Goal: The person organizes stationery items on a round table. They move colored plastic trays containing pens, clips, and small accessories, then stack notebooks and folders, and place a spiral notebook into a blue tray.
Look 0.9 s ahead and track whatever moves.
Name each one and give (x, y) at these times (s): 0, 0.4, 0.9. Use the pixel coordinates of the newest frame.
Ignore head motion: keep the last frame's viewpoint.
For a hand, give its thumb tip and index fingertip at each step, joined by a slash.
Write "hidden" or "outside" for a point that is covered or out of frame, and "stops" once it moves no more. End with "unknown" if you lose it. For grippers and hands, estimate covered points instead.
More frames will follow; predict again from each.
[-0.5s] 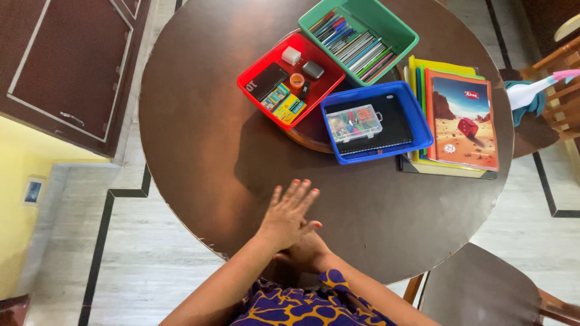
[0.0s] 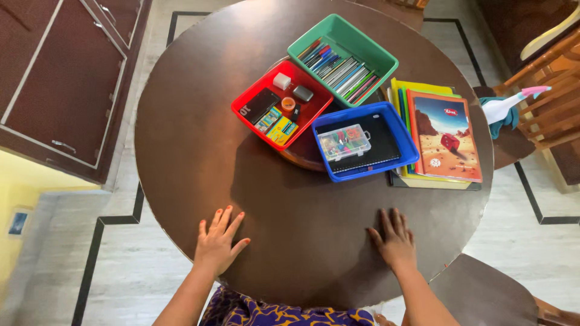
left hand: (249, 241)/(241, 212) (252, 225)/(228, 197) (310, 197)/(290, 156)
right hand: (370, 231)/(385, 210) (387, 227)/(418, 215) (386, 187)/(409, 152)

